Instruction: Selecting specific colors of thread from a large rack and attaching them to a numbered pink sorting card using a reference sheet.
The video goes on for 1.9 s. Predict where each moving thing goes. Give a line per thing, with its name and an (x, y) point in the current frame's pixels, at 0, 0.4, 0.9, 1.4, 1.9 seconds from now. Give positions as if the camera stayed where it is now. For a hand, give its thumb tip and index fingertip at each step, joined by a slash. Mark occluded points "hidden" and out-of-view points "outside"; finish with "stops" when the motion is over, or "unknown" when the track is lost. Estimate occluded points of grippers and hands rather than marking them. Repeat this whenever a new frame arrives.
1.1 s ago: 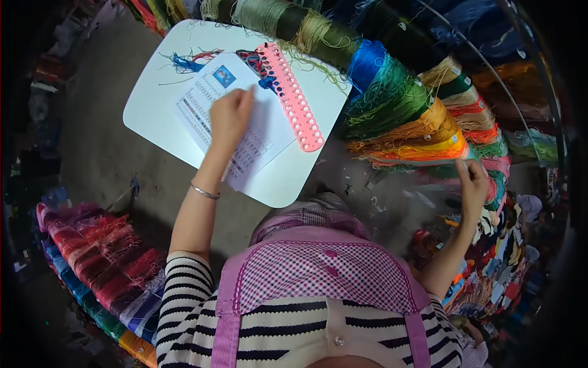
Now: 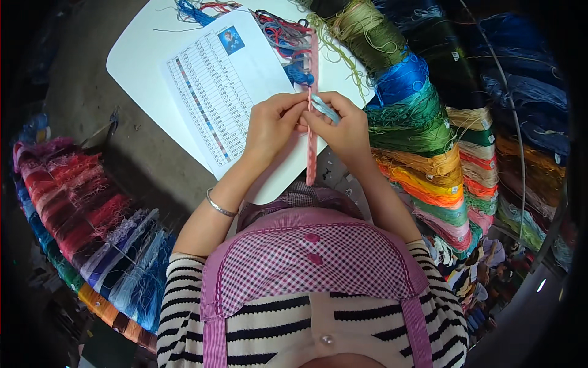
pink thread sorting card: (312, 109) (318, 106) (315, 100) (344, 102) (355, 96)
light blue thread bundle: (323, 108) (313, 101) (311, 101) (350, 106) (251, 97)
left hand: (301, 105)/(305, 97) (285, 99)/(289, 102) (285, 103)/(297, 101) (338, 113)/(337, 107) (156, 100)/(162, 95)
right hand: (311, 116)/(315, 100) (317, 115)/(321, 100) (318, 114)/(320, 101) (343, 100)/(351, 92) (358, 101)/(353, 87)

